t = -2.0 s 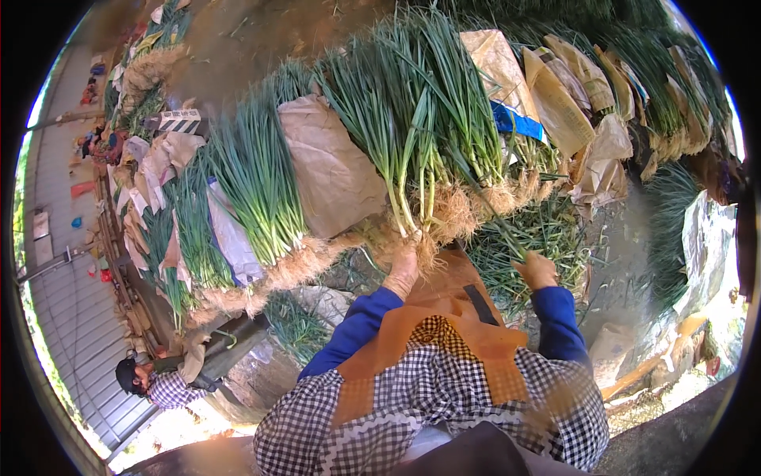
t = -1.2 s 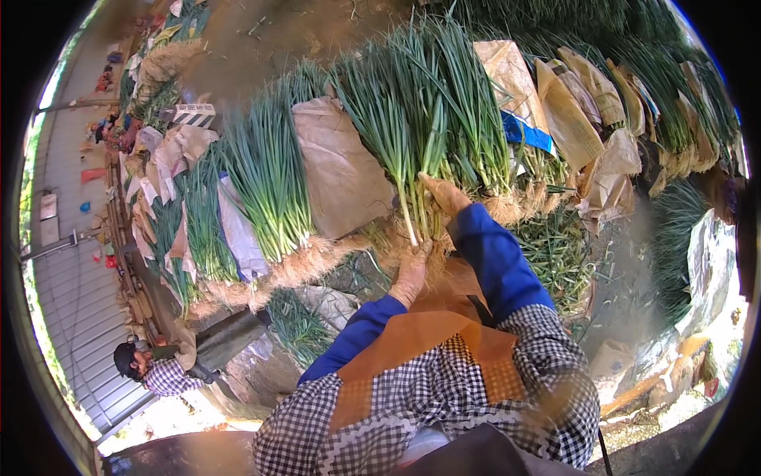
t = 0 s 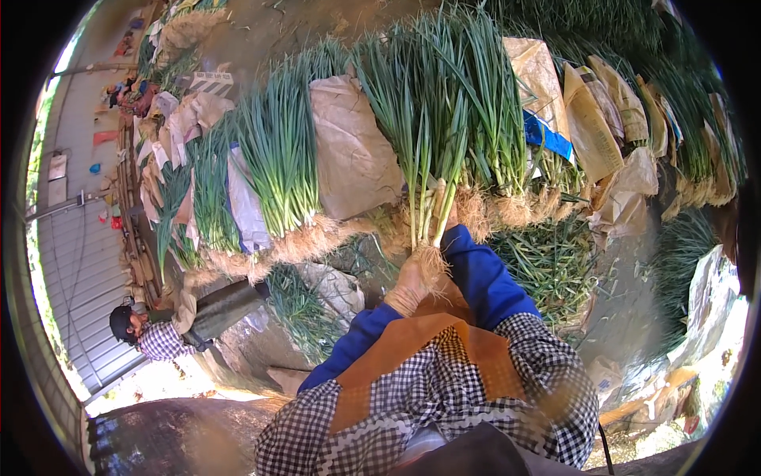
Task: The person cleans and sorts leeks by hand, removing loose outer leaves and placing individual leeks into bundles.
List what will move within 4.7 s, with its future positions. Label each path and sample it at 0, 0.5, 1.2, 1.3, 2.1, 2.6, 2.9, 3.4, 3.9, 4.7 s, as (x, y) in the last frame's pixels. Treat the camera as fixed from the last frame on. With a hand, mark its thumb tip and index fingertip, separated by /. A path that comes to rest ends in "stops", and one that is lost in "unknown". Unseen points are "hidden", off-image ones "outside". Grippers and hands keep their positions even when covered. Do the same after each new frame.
bunch of leeks: (428, 161) (446, 177) (433, 177) (435, 173) (425, 171) (421, 167) (422, 167) (411, 198) (342, 225) (324, 179)
left hand: (421, 248)/(433, 248) (445, 266)/(454, 265) (445, 261)/(443, 255) (446, 261)/(443, 254) (427, 257)/(430, 256) (416, 252)/(421, 253) (415, 251)/(422, 253) (353, 275)/(375, 277) (283, 332)/(275, 316) (258, 226)/(281, 227)
right hand: (439, 181)/(430, 187) (456, 207)/(446, 212) (460, 232)/(467, 229) (440, 228)/(450, 219) (493, 255)/(496, 248) (485, 282)/(492, 290) (464, 210)/(466, 193) (551, 217)/(544, 217) (406, 210)/(402, 213) (339, 240)/(328, 229)

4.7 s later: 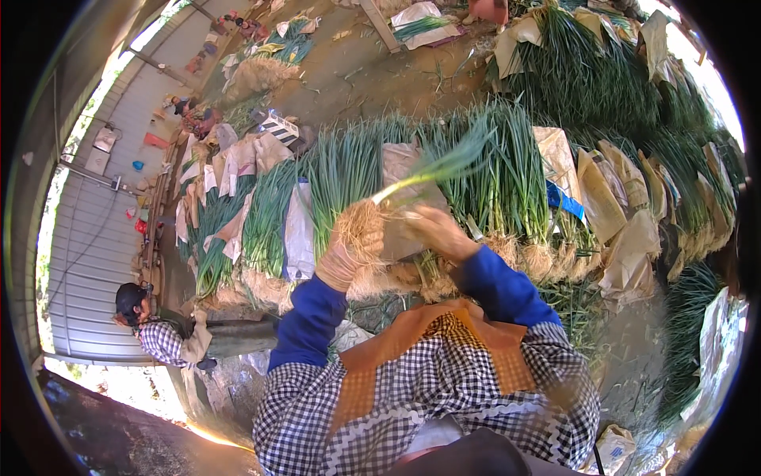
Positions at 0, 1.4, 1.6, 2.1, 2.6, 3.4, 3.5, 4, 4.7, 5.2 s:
bunch of leeks: (422, 176) (399, 209) (426, 213) (429, 218) (399, 219) (438, 232) (435, 236) (437, 227) (438, 235) (442, 236)
single leek: hidden hidden hidden (449, 227) (438, 208) hidden hidden hidden hidden hidden
left hand: (359, 201)/(379, 205) (377, 268)/(386, 265) (397, 277)/(409, 274) (437, 285)/(442, 287) (428, 277)/(435, 276) (478, 292)/(481, 292) (466, 290)/(471, 290) (458, 285)/(467, 286) (461, 288)/(465, 286) (458, 293)/(456, 287)
right hand: (416, 232)/(407, 225) (442, 245)/(435, 237) (457, 229)/(451, 239) (451, 277)/(447, 281) (450, 264)/(448, 267) (489, 276)/(491, 281) (521, 290)/(517, 297) (470, 248)/(468, 254) (480, 260)/(484, 262) (526, 313)/(533, 316)

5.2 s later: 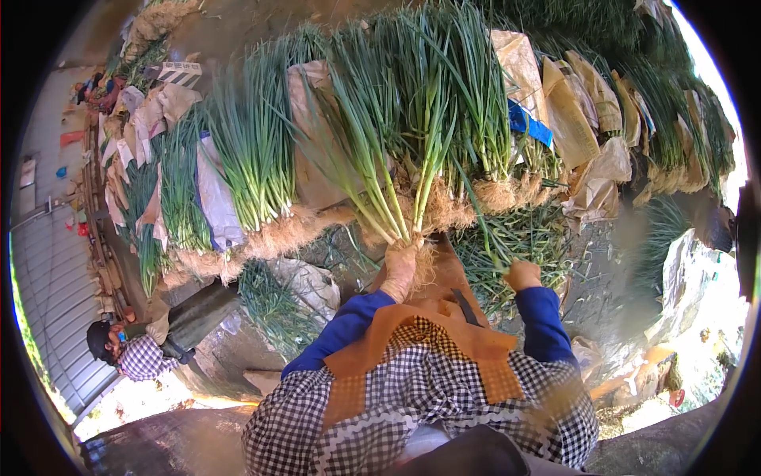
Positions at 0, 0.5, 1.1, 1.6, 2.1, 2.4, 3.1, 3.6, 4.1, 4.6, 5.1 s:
bunch of leeks: (386, 173) (386, 173) (375, 170) (385, 166) (384, 166) (383, 160) (383, 155) (317, 146) (366, 177) (371, 173) (374, 168)
single leek: hidden hidden hidden hidden hidden hidden hidden (447, 147) (433, 153) (428, 166) (426, 155)
left hand: (415, 240)/(411, 232) (421, 241)/(419, 233) (404, 238)/(403, 231) (403, 237)/(407, 234) (407, 233)/(403, 224) (408, 230)/(406, 219) (396, 235)/(401, 233) (356, 251)/(360, 235) (423, 253)/(422, 247) (413, 244)/(416, 242) (400, 241)/(409, 238)
right hand: (494, 256)/(502, 258) (414, 199)/(426, 206) (420, 198)/(425, 187) (459, 248)/(462, 233) (417, 267)/(424, 268) (473, 248)/(473, 241) (418, 189)/(420, 189) (442, 211)/(433, 201) (419, 186)/(437, 189) (448, 259)/(455, 266) (428, 174)/(434, 174)

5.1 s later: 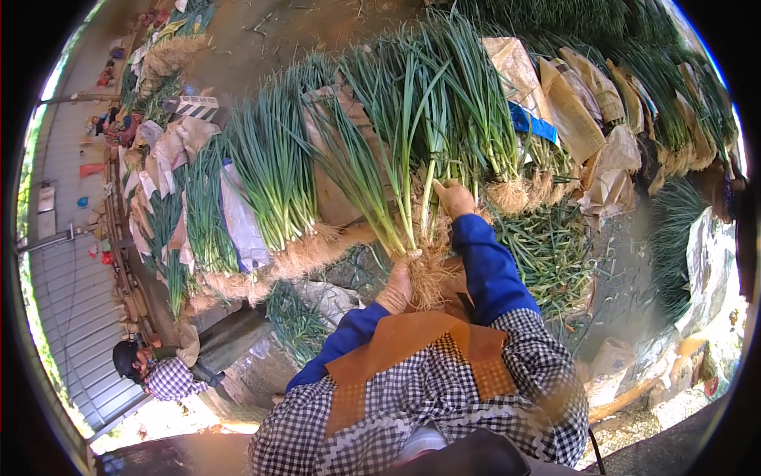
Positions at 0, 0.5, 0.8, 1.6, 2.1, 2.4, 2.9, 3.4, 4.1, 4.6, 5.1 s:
bunch of leeks: (383, 184) (386, 182) (389, 176) (384, 179) (394, 172) (373, 170) (351, 174) (397, 198) (385, 201) (379, 189) (388, 187)
single leek: hidden hidden hidden hidden hidden (455, 156) (454, 153) (447, 180) (443, 180) stops
left hand: (415, 251)/(424, 248) (401, 243)/(416, 239) (398, 242)/(416, 236) (405, 244)/(414, 240) (408, 246)/(415, 240) (366, 251)/(384, 234) (383, 253)/(389, 239) (428, 273)/(434, 267) (427, 273)/(430, 268) (403, 255)/(419, 252) (400, 255)/(421, 251)
right hand: (436, 185)/(443, 186) (505, 281)/(507, 274) (421, 208)/(422, 201) (431, 213)/(429, 214) (443, 196)/(452, 189) (450, 228)/(453, 224) (475, 210)/(481, 209) (446, 233)/(433, 236) (433, 200)/(447, 203) (492, 277)/(497, 279) (431, 211)/(438, 198)

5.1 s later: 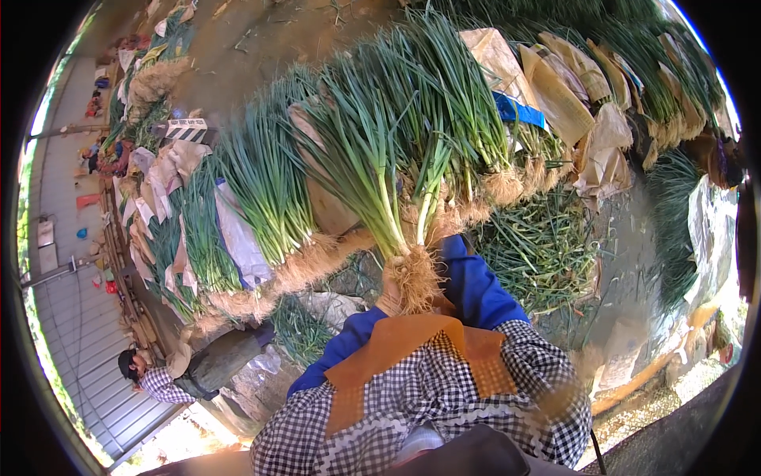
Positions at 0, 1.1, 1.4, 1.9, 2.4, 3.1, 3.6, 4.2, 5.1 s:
bunch of leeks: (380, 188) (378, 197) (381, 194) (377, 193) (374, 185) (385, 195) (384, 199) (290, 167) (368, 196)
single leek: hidden hidden hidden hidden hidden hidden hidden (477, 142) (467, 163)
left hand: (398, 256)/(418, 251) (403, 261)/(414, 254) (400, 258)/(414, 254) (399, 257)/(415, 252) (385, 246)/(404, 244) (411, 264)/(426, 257) (416, 267)/(422, 259) (331, 254)/(352, 228) (439, 256)/(441, 251)
right hand: (427, 209)/(433, 196) (430, 250)/(432, 247) (446, 225)/(440, 215) (422, 223)/(424, 214) (441, 253)/(438, 243) (426, 233)/(426, 224) (429, 237)/(433, 238) (472, 199)/(467, 193) (448, 219)/(458, 225)

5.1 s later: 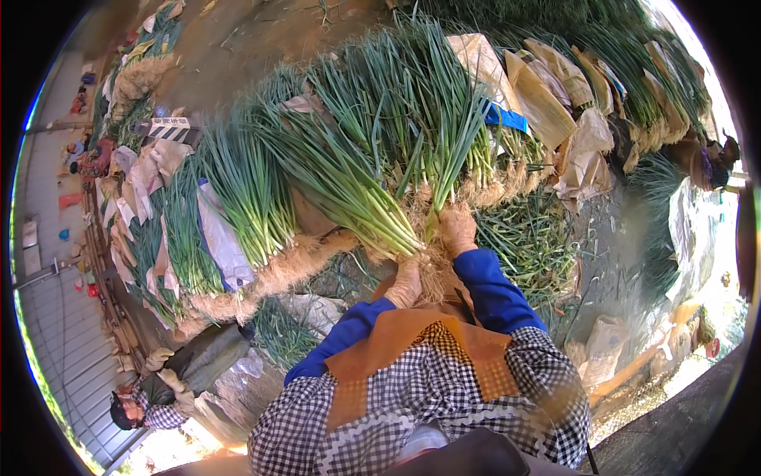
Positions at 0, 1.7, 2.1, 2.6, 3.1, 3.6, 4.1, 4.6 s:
bunch of leeks: (354, 196) (356, 186) (351, 182) (353, 185) (359, 181) (360, 181) (360, 174) (364, 188)
single leek: (453, 164) (438, 167) (434, 164) (423, 150) (417, 163) stops
left hand: (424, 256)/(426, 250) (385, 246)/(403, 241) (381, 243)/(403, 238) (383, 250)/(402, 242) (374, 243)/(392, 235) (373, 243)/(392, 236) (371, 243)/(391, 237) (394, 250)/(407, 246)
right hand: (433, 219)/(443, 225) (426, 236)/(427, 215) (447, 250)/(446, 239) (402, 200)/(394, 203) (463, 251)/(465, 259) (401, 231)/(396, 225) (440, 230)/(429, 237) (410, 221)/(406, 216)

